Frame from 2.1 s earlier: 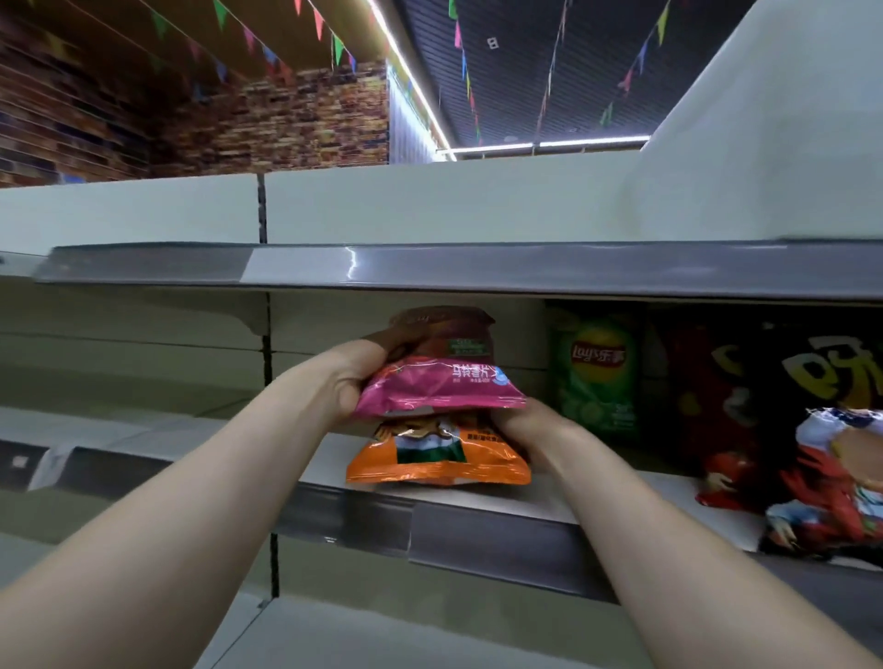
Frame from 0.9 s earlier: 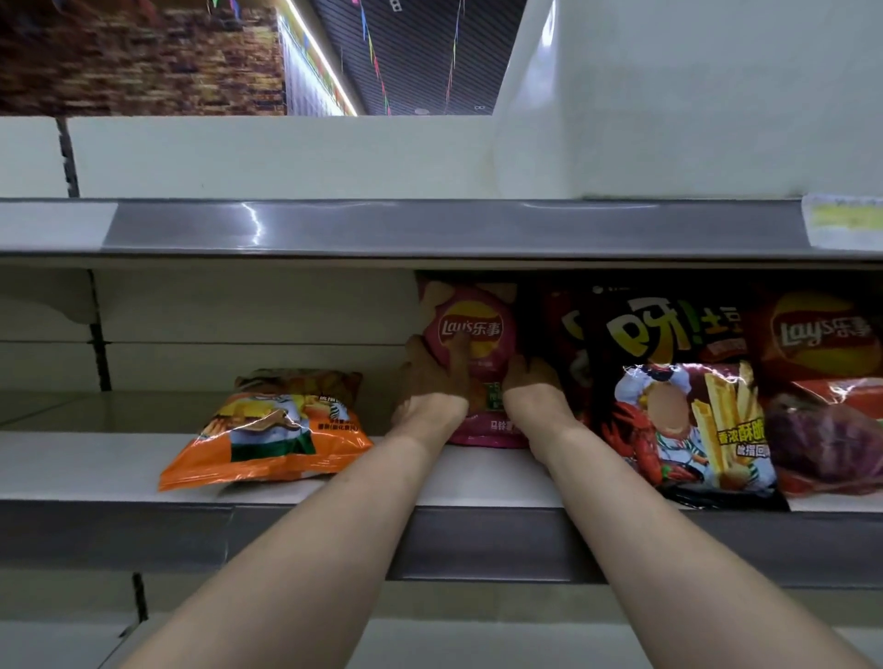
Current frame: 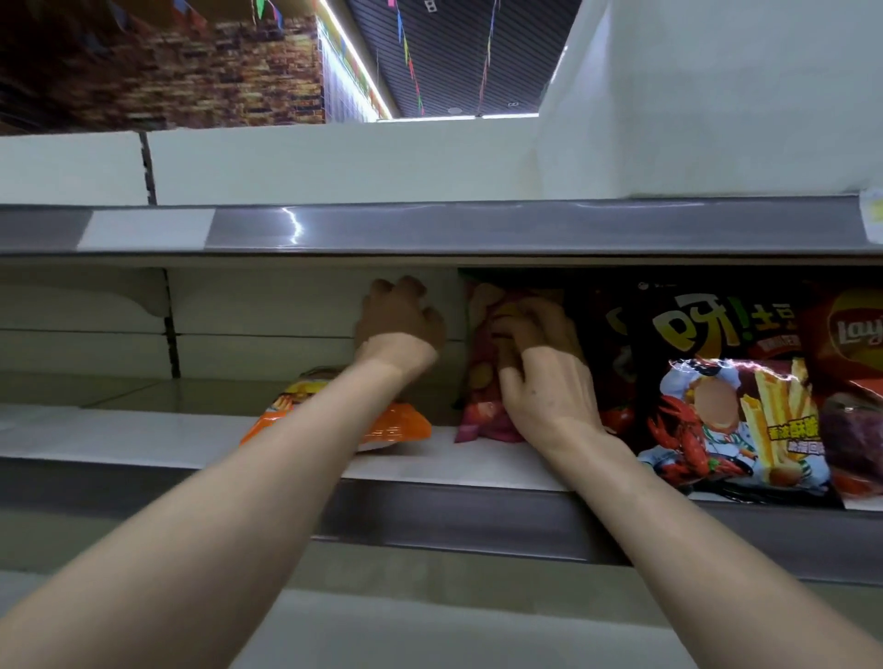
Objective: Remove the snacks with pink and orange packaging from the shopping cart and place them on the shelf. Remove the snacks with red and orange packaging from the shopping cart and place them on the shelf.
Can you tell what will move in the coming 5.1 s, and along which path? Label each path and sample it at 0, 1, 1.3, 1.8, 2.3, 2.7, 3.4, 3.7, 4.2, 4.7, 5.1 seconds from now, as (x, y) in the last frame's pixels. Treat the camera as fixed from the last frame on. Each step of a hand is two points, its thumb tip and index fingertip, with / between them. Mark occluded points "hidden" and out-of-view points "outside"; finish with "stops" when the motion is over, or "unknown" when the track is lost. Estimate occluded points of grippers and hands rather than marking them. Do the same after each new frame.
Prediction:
pink Lay's chip bag: (494, 359) (522, 343) hidden hidden hidden hidden hidden hidden hidden hidden hidden
orange potato stick bag: (324, 410) (408, 369) (496, 370) (526, 368) (534, 365) (530, 363) (543, 369) (543, 369) hidden hidden hidden
left hand: (427, 306)/(416, 287) (396, 320)/(404, 344) (507, 332)/(461, 322) (511, 319)/(449, 292) (534, 341)/(519, 292) (511, 350)/(485, 311) (401, 344)/(368, 324) (208, 455)/(184, 435) outside outside unknown
right hand: (506, 361)/(501, 336) (436, 329)/(452, 365) (533, 337)/(545, 358) (557, 360)/(586, 343) (563, 384)/(569, 382) (549, 404)/(546, 378) (487, 473)/(470, 430) (325, 592)/(308, 535) outside outside outside

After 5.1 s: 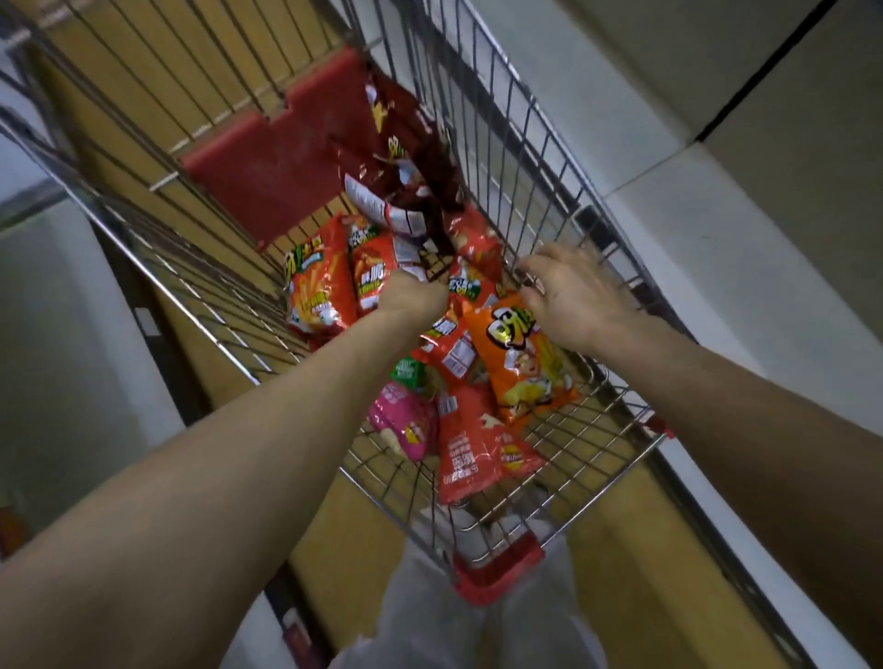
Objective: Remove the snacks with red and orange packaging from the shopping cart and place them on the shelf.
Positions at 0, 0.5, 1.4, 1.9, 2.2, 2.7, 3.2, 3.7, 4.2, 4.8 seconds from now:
red Lay's chip bag: (477, 441) (477, 441) (477, 441) (500, 442) (499, 408) (505, 376) (507, 375) (451, 303) hidden hidden
orange potato stick bag with purple label: (520, 356) (520, 356) (500, 356) (518, 325) (522, 314) (520, 296) (516, 296) (581, 188) hidden hidden
left hand: (438, 288)/(435, 293) (504, 338)/(488, 351) (476, 320)/(493, 357) (478, 461)/(482, 386) (467, 415)/(467, 357) (500, 389)/(476, 358) (523, 399)/(491, 356) (452, 273)/(423, 277) unknown
right hand: (522, 282)/(519, 258) (530, 339)/(544, 329) (493, 330)/(512, 343) (503, 340)/(547, 300) (508, 338)/(555, 296) (512, 326)/(552, 288) (509, 326)/(547, 280) (549, 204)/(605, 143) unknown

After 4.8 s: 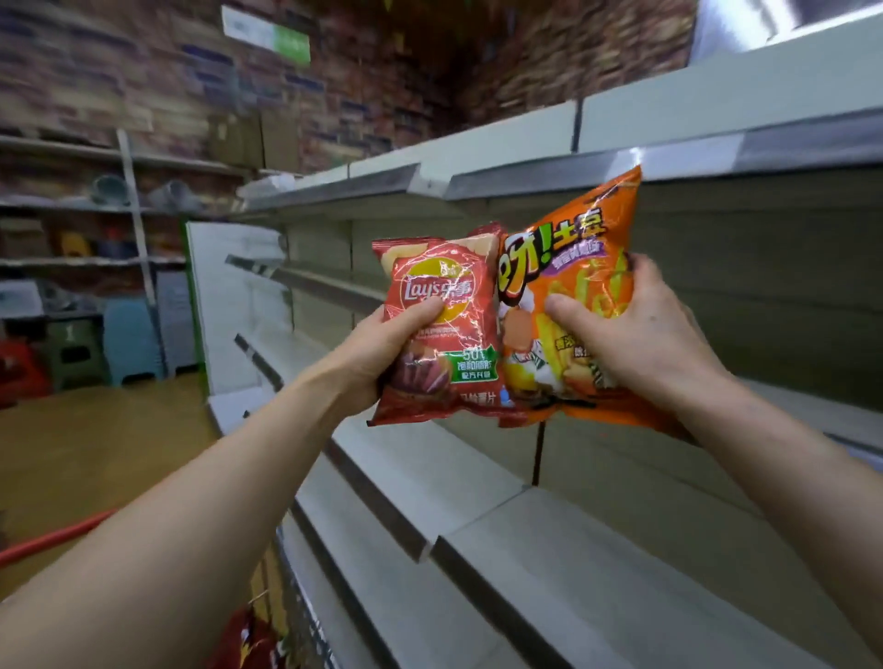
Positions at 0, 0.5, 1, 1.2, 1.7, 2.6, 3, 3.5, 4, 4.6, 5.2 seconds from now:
red Lay's chip bag: (441, 328) (550, 279) (603, 257) (621, 257) (785, 270) (879, 285) (865, 285) (875, 280) (875, 280) hidden hidden
orange potato stick bag with purple label: (568, 303) (717, 304) (674, 310) (625, 316) (652, 290) (652, 290) (652, 290) (620, 299) (737, 274) (869, 294) (877, 299)
left hand: (449, 304)/(443, 315) (557, 241)/(551, 286) (623, 226)/(608, 267) (630, 236)/(620, 270) (824, 237)/(815, 271) (882, 255)/(823, 263) outside/(838, 221) (639, 284)/(598, 303) (754, 278)/(758, 288) outside/(850, 274) (869, 279)/(839, 242)
right hand: (544, 292)/(596, 259) (629, 304)/(674, 287) (672, 281)/(675, 319) (654, 296)/(656, 320) (847, 224)/(810, 285) (878, 311)/outside outside (667, 301)/(689, 337) (766, 302)/(795, 328) outside outside

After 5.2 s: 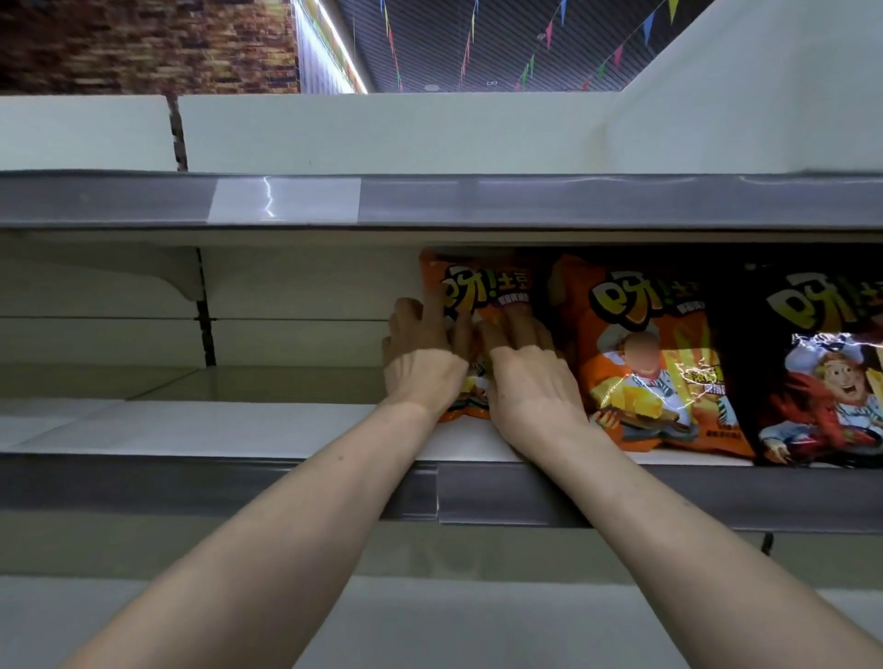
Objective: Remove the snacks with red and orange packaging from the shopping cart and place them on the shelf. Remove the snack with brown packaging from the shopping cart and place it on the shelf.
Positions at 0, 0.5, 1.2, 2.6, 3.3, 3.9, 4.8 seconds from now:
orange potato stick bag with purple label: (476, 335) (490, 351) stops
brown potato stick bag: hidden hidden hidden outside hidden outside (178, 471)
left hand: (464, 313)/(439, 281) (367, 329)/(358, 319) outside outside unknown
right hand: (496, 372)/(492, 361) (446, 400)/(432, 359) outside outside outside outside (244, 416)/(271, 425)

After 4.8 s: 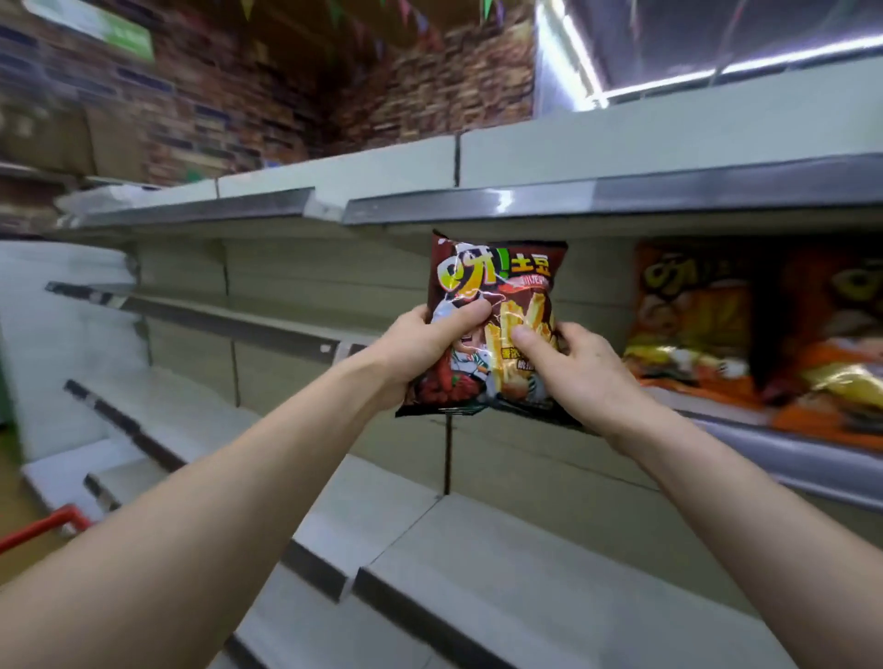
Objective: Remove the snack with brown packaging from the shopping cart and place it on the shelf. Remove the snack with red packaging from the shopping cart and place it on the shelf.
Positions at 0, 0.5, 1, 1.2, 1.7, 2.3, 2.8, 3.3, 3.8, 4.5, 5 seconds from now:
brown potato stick bag: (490, 328) (693, 314) (714, 315) (710, 318) stops
left hand: (491, 311)/(477, 322) (708, 269)/(633, 289) (713, 293)/(686, 331) (702, 266)/(657, 251) (680, 265)/(659, 231) (488, 315)/(455, 286) (274, 436)/(245, 405) (100, 657)/(70, 646) outside outside outside
right hand: (513, 319)/(520, 336) (721, 295)/(728, 325) (747, 319)/(793, 296) (725, 291)/(754, 253) (704, 314)/(721, 333) (519, 367)/(523, 351) (286, 435)/(290, 409) (144, 630)/(157, 606) outside outside outside

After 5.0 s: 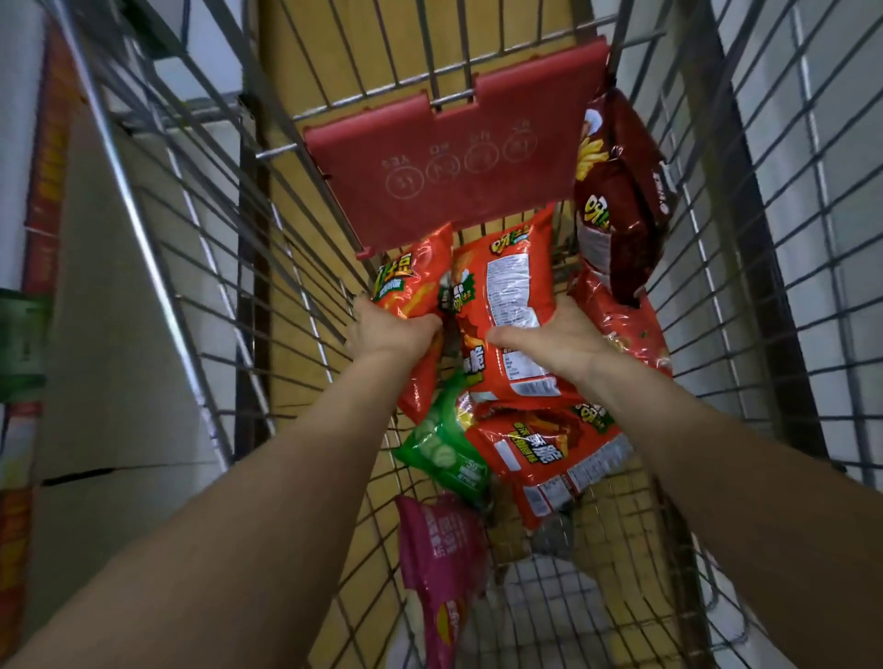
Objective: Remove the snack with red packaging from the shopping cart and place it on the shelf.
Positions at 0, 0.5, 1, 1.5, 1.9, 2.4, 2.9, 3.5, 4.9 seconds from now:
red potato stick bag: (411, 310) (446, 166) hidden hidden hidden hidden hidden hidden hidden
red potato stick bag: (508, 310) (647, 129) hidden hidden hidden hidden hidden hidden hidden
left hand: (454, 307)/(375, 299) (499, 180)/(403, 165) unknown
right hand: (486, 331)/(525, 307) (586, 138)/(657, 94) unknown

